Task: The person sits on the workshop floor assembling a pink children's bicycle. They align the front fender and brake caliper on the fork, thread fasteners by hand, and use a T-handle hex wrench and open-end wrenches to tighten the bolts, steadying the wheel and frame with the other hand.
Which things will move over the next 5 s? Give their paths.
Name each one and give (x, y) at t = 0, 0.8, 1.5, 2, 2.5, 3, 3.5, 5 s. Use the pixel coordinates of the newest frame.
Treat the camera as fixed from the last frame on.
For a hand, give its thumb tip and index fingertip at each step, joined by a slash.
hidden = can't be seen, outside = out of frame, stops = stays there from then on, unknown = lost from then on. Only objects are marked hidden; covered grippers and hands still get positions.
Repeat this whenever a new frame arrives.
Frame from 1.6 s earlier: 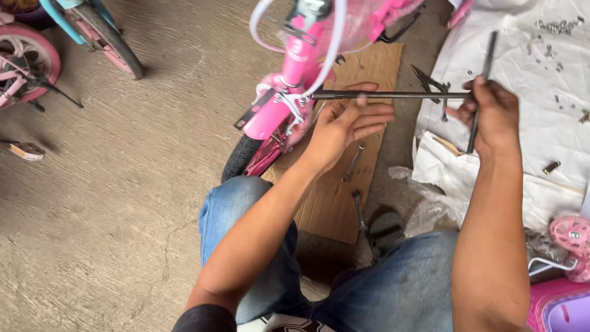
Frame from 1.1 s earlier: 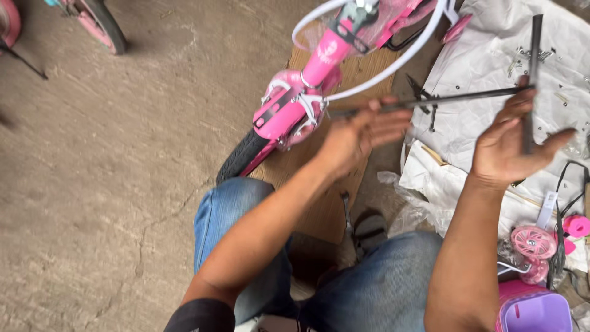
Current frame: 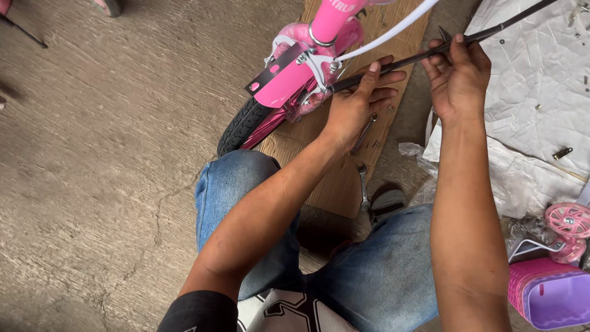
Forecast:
T-handle socket wrench: (442, 48) (425, 39) (402, 44) (402, 41) (413, 22) (384, 22) (384, 15) (400, 14)
left hand: (375, 65)/(390, 59) (375, 62)/(392, 59) (369, 57)/(388, 69) (372, 59)/(389, 60) (377, 62)/(396, 63) (389, 70)/(406, 66) (400, 72)/(408, 59) (410, 53)/(418, 73)
right hand: (460, 36)/(454, 42) (464, 17)/(458, 29) (440, 32)/(431, 34) (442, 23)/(432, 25) outside/(467, 12) outside/(439, 14) outside/(442, 3) outside/(462, 15)

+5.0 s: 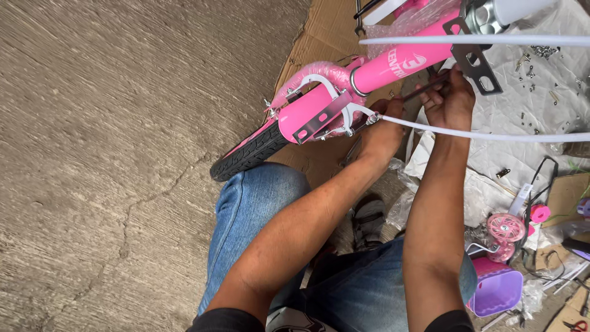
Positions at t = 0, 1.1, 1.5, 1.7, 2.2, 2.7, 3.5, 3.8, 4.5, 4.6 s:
pink children's bicycle: (395, 65) (395, 65) (395, 65) (395, 65) (395, 65) (395, 65) (403, 59) stops
T-handle socket wrench: (417, 91) (445, 88) (435, 93) (434, 94) (392, 161) (405, 189) stops
left hand: (398, 97)/(401, 114) (400, 95)/(398, 112) (407, 106)/(404, 114) (409, 101)/(414, 114) (323, 129)/(346, 129) (321, 119)/(334, 118) (321, 119)/(333, 118) (326, 118)/(338, 121) stops
right hand: (463, 56)/(442, 69) (440, 66)/(420, 88) (433, 78)/(422, 84) (438, 76)/(428, 87) (393, 129)/(389, 122) (377, 87)/(374, 90) (347, 117)/(346, 110) (355, 130)/(350, 125) (353, 122)/(351, 116) (352, 118)/(352, 116)

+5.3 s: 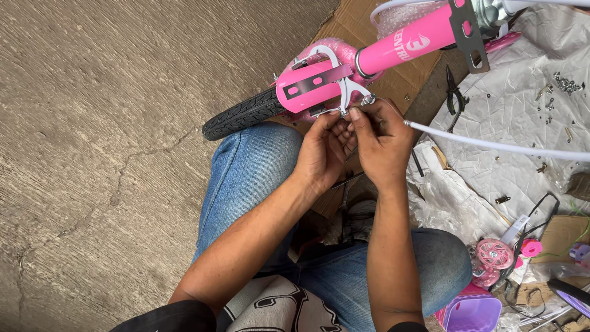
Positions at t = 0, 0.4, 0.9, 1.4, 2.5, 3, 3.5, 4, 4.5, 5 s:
pink children's bicycle: (399, 48) (399, 48) (399, 47) (398, 45) (410, 46) (415, 50) (388, 45) (397, 48) (390, 43) (386, 42)
left hand: (332, 113)/(345, 113) (333, 113)/(345, 114) (330, 117)/(339, 121) (327, 136)/(337, 136) (378, 90)/(371, 79) (332, 113)/(332, 93) (326, 109)/(314, 114) (305, 113)/(287, 73) (312, 108)/(308, 44) (309, 105)/(299, 39)
right hand: (353, 111)/(355, 110) (350, 119)/(355, 114) (345, 124)/(351, 118) (334, 120)/(335, 117) (322, 124)/(327, 110) (322, 127)/(323, 112) (320, 132)/(312, 131) (330, 132)/(322, 131) (339, 128)/(331, 133) (346, 126)/(337, 129)

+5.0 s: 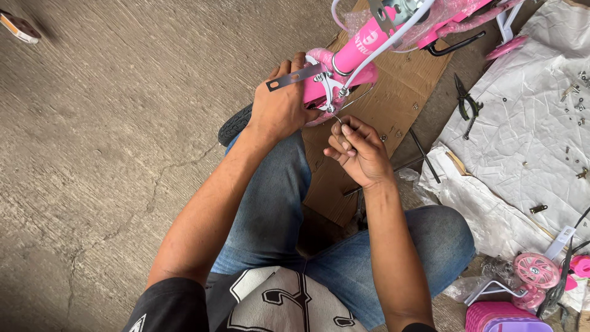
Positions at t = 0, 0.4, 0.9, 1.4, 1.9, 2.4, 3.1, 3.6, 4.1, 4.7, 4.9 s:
pink children's bicycle: (361, 46) (360, 46) (355, 45) (356, 44) (356, 44) (356, 40) (360, 40) (358, 39) (346, 40) (279, 6) (278, 25)
left hand: (315, 113)/(302, 56) (314, 116)/(300, 59) (315, 116)/(297, 70) (314, 115)/(292, 67) (313, 112)/(300, 67) (297, 126)/(292, 74) (292, 114)/(288, 91) (286, 113)/(283, 99) (279, 114)/(284, 85) (234, 83)/(241, 64) (223, 61)/(228, 36)
right hand: (346, 128)/(338, 131) (343, 132)/(334, 136) (327, 122)/(316, 122) (334, 122)/(324, 124) (333, 123)/(322, 125) (332, 123)/(321, 124) (333, 124)/(321, 125) (330, 124)/(319, 126) (336, 121)/(324, 126) (354, 86)/(355, 72) (386, 112)/(391, 99)

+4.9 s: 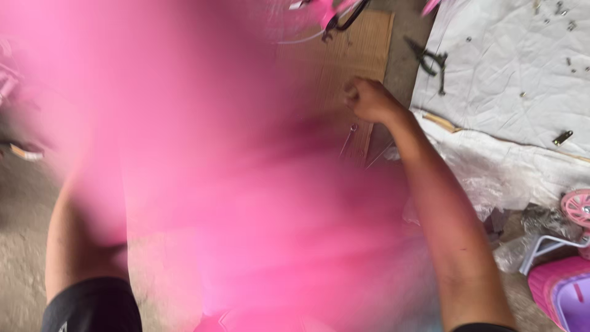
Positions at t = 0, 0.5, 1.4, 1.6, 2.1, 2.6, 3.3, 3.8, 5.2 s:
pink children's bicycle: (212, 65) (180, 39) (220, 16) (234, 20) (230, 27) (232, 30) (292, 25) (328, 20) (324, 17)
T-handle socket wrench: (376, 158) (397, 145) (395, 142) (402, 148) (435, 175) (498, 157) (422, 68) (437, 63) (397, 52)
left hand: (176, 115)/(173, 92) (165, 98)/(157, 62) (233, 91)/(241, 64) (250, 97)/(259, 64) (254, 100)/(263, 69) (249, 89)/(235, 67) (294, 73)/(281, 49) (309, 37)/(296, 6) (302, 76)/(301, 33)
right hand: (342, 99)/(344, 86) (415, 128)/(431, 107) (404, 120)/(429, 99) (408, 132)/(435, 107) (446, 146)/(453, 146) (517, 156)/(502, 165) (440, 82)/(425, 93) (444, 71)/(428, 83) (439, 52)/(425, 61)

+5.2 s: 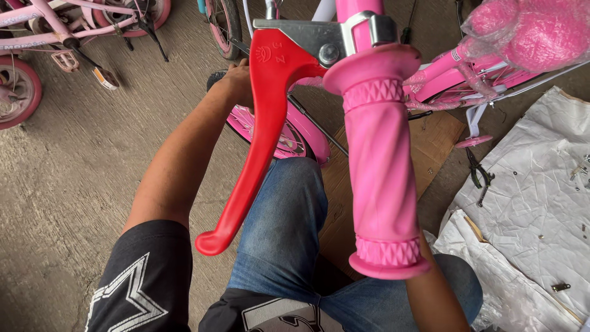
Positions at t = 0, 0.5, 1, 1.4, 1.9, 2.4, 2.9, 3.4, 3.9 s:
pink children's bicycle: (300, 78) (294, 80) (309, 68) (310, 71) (307, 69) (312, 67) (313, 65) (312, 66) (313, 74)
T-handle socket wrench: (334, 140) (349, 148) (363, 148) (346, 133) (369, 153) (354, 127) (401, 157) (395, 164) (398, 180)
left hand: (258, 117)/(275, 81) (256, 116)/(275, 75) (262, 114)/(284, 78) (263, 116)/(285, 79) (259, 114)/(284, 78) (263, 113)/(283, 79) (266, 110)/(284, 77) (264, 116)/(288, 78) (265, 121)/(284, 84)
right hand: (381, 158)/(369, 160) (383, 159)/(368, 161) (379, 150)/(363, 155) (385, 154)/(370, 160) (382, 163)/(370, 159) (403, 155)/(388, 135) (415, 174)/(416, 164) (417, 189)/(416, 179) (418, 200)/(415, 191)

